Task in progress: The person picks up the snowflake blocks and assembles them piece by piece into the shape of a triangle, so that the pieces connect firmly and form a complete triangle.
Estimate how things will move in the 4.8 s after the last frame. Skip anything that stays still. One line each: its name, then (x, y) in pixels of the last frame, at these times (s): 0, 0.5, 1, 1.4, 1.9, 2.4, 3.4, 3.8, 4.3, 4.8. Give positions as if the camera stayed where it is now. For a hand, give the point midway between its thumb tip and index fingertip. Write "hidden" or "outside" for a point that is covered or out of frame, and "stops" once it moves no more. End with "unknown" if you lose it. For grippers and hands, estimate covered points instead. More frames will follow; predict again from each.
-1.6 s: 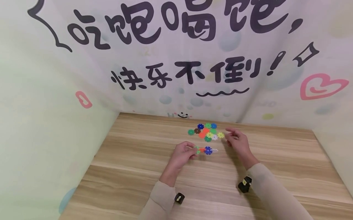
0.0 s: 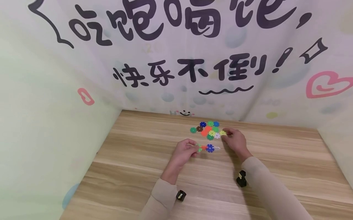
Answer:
yellow snowflake block: (223, 133) (224, 134) (223, 138) (223, 142) (223, 145) (224, 147) (224, 149) (223, 150) stops
right hand: (222, 133) (223, 134) (224, 136) (224, 139) (224, 142) (225, 144) (224, 146) (223, 146) stops

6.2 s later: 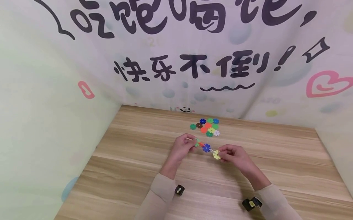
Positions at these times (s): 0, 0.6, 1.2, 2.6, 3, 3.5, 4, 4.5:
green, orange, blue and white snowflake block chain: (206, 147) (207, 136) (201, 132) (197, 129) stops
yellow snowflake block: (217, 155) (213, 148) (205, 144) (199, 141) stops
left hand: (196, 139) (196, 139) (202, 144) (197, 140) stops
right hand: (218, 152) (215, 147) (207, 144) (206, 142) (212, 132) (212, 127) (210, 129) (211, 130)

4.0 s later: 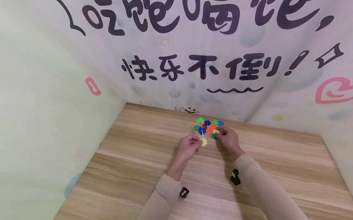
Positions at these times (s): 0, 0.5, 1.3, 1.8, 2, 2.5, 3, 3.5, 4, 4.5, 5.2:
green, orange, blue and white snowflake block chain: (202, 130) (202, 129) (202, 129) (202, 129) (202, 129) (203, 130) (203, 130) (203, 130) (202, 131) (201, 130) (189, 124)
yellow snowflake block: (204, 142) (203, 142) (203, 142) (204, 142) (204, 142) (204, 142) (205, 143) (205, 143) (205, 144) (203, 143) (194, 136)
yellow snowflake block: (216, 131) (216, 132) (217, 135) (215, 140) (214, 141) (212, 142) (210, 141) (210, 142) (210, 144) (208, 143) (199, 135)
left hand: (201, 141) (201, 140) (201, 140) (201, 141) (201, 141) (202, 141) (202, 141) (202, 141) (202, 143) (201, 143) (191, 136)
right hand: (215, 131) (216, 132) (217, 134) (215, 140) (213, 141) (212, 142) (211, 141) (210, 143) (209, 144) (208, 144) (205, 131)

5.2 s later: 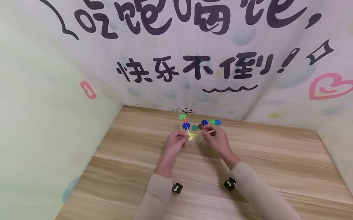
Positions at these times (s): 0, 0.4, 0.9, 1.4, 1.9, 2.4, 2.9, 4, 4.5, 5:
green, orange, blue and white snowflake block chain: (186, 125) (186, 125) (186, 125) (186, 125) (186, 124) (186, 124) (187, 125) (190, 126) (192, 127) (193, 127)
teal snowflake block: (195, 128) (195, 128) (195, 128) (195, 128) (195, 128) (196, 129) (198, 132) (206, 143) stops
right hand: (202, 131) (201, 123) (197, 125) (194, 126) (194, 128) (195, 130) (197, 133) (206, 142) (209, 140) (207, 138)

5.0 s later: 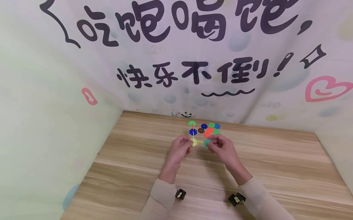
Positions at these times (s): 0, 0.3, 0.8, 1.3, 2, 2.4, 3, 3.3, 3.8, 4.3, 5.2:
right hand: (207, 141) (206, 141) (206, 142) (206, 142) (206, 142) (206, 142) (216, 136) (221, 134) (215, 134) (211, 137) (211, 141)

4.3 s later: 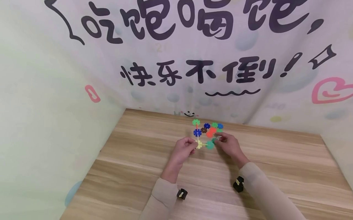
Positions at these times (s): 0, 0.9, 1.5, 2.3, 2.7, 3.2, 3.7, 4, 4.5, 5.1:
dark green snowflake block: (215, 141) (216, 141) (218, 143) (221, 144) (222, 145) (219, 145) (218, 146) (217, 145) (215, 145) (214, 142)
right hand: (214, 137) (214, 141) (218, 142) (221, 144) (221, 144) (220, 145) (219, 146) (219, 146) (217, 145) (216, 143)

